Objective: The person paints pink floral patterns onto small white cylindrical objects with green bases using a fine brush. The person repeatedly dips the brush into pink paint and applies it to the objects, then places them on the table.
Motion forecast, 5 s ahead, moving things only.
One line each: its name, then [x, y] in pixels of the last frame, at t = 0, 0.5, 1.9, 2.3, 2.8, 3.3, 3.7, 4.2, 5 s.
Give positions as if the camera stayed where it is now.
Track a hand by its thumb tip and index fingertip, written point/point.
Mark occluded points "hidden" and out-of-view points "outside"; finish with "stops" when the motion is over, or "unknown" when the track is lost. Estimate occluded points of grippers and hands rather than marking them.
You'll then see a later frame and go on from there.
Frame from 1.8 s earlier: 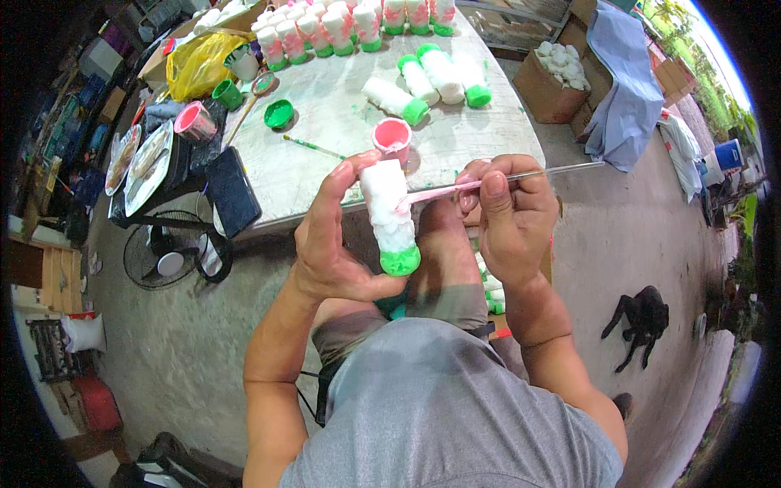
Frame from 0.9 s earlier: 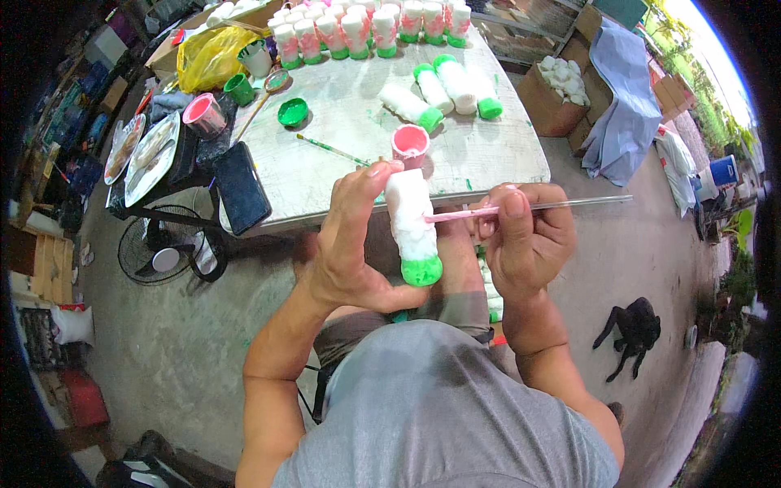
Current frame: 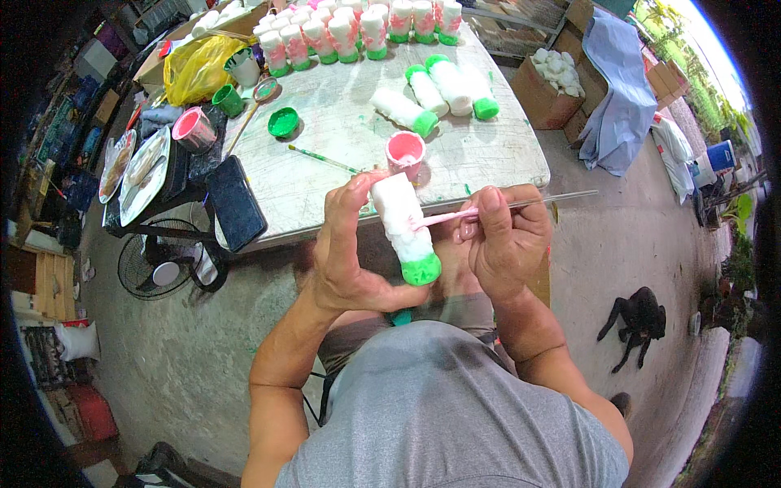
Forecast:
pink paintbrush with clear handle: [506, 206] [511, 209] [508, 222] [509, 215] [507, 220] [513, 236] [494, 272] [507, 226] [503, 256]
left hand: [423, 272]/[363, 171] [423, 267]/[357, 169] [418, 249]/[378, 167] [420, 252]/[383, 167] [421, 253]/[383, 168] [430, 252]/[373, 171] [423, 249]/[374, 172] [421, 250]/[383, 173] [424, 253]/[381, 176]
right hand: [488, 193]/[492, 202] [501, 193]/[501, 201] [493, 216]/[493, 213] [481, 207]/[489, 208] [483, 209]/[490, 210] [475, 228]/[492, 219] [444, 254]/[462, 248] [473, 213]/[484, 212] [463, 246]/[474, 241]

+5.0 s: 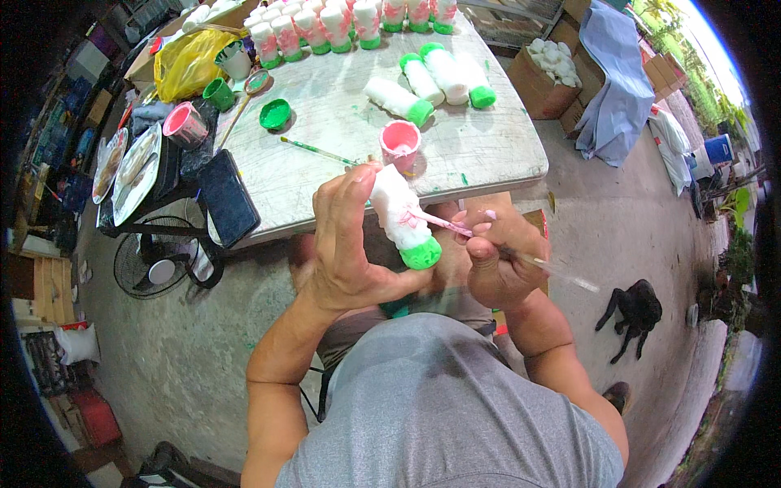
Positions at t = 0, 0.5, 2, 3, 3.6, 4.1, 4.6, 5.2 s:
white cylindrical candle with green base: [404, 217] [414, 226] [390, 214] [393, 190] [403, 194] [404, 195] [403, 196] [397, 202]
pink paintbrush with clear handle: [503, 248] [522, 205] [506, 142] [488, 114] [497, 151] [498, 172] [509, 173] [502, 195]
left hand: [420, 245]/[375, 167] [428, 266]/[388, 184] [405, 255]/[355, 167] [404, 232]/[360, 142] [413, 241]/[376, 147] [415, 243]/[375, 149] [416, 238]/[380, 148] [410, 239]/[384, 155]
right hand: [461, 238]/[472, 232] [486, 201]/[491, 195] [476, 139]/[485, 136] [468, 112]/[467, 119] [486, 148]/[480, 147] [474, 178]/[482, 161] [484, 176]/[486, 163] [467, 187]/[476, 189]

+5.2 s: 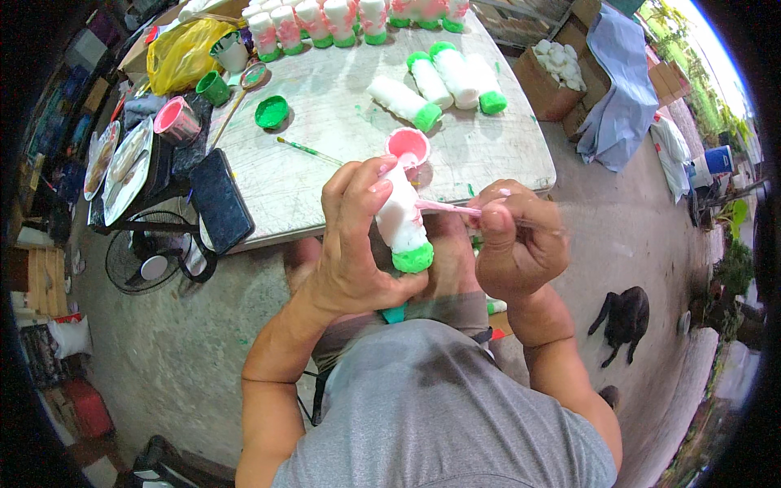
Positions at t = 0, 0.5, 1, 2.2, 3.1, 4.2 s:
pink paintbrush with clear handle: [515, 220] [514, 198] [523, 202] [517, 211] [520, 222] [529, 223]
left hand: [412, 253]/[392, 171] [411, 249]/[396, 172] [413, 249]/[398, 173] [425, 245]/[387, 169] [425, 247]/[379, 160] [421, 248]/[388, 158]
right hand: [480, 210]/[488, 211] [498, 186]/[497, 190] [501, 189]/[502, 194] [494, 193]/[498, 202] [497, 208]/[503, 207] [517, 211]/[512, 212]

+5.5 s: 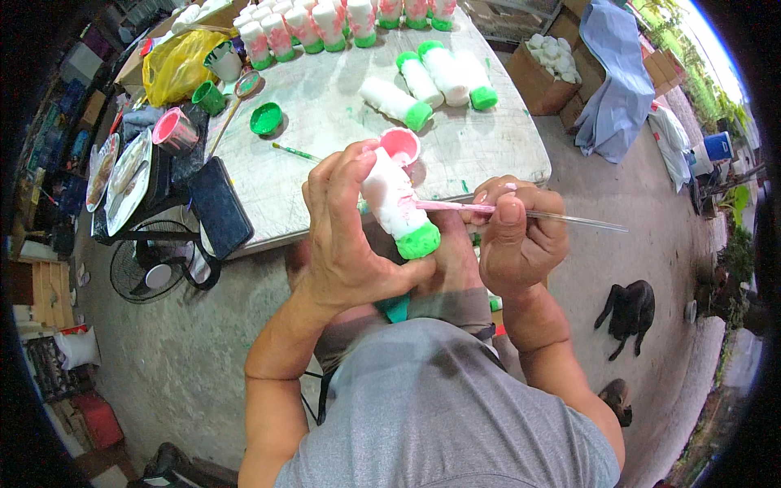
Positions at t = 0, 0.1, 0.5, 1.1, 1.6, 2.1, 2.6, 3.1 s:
white cylindrical candle with green base: [399, 204] [399, 201] [396, 132] [367, 26] [374, 53] stops
pink paintbrush with clear handle: [521, 213] [512, 216] [531, 137] [507, 4] [489, 39] [491, 40] [484, 40] [481, 36]
left hand: [418, 238]/[375, 148] [418, 235]/[374, 144] [409, 178]/[354, 72] [398, 81]/outside [398, 104]/[335, 7] [395, 106]/[329, 15] [397, 103]/[334, 15] [395, 102]/[335, 15]
right hand: [495, 206]/[502, 199] [486, 207]/[493, 198] [543, 135]/[530, 126] outside [480, 35]/[483, 27] [465, 32]/[475, 29] [463, 27]/[466, 29] [461, 23]/[461, 28]

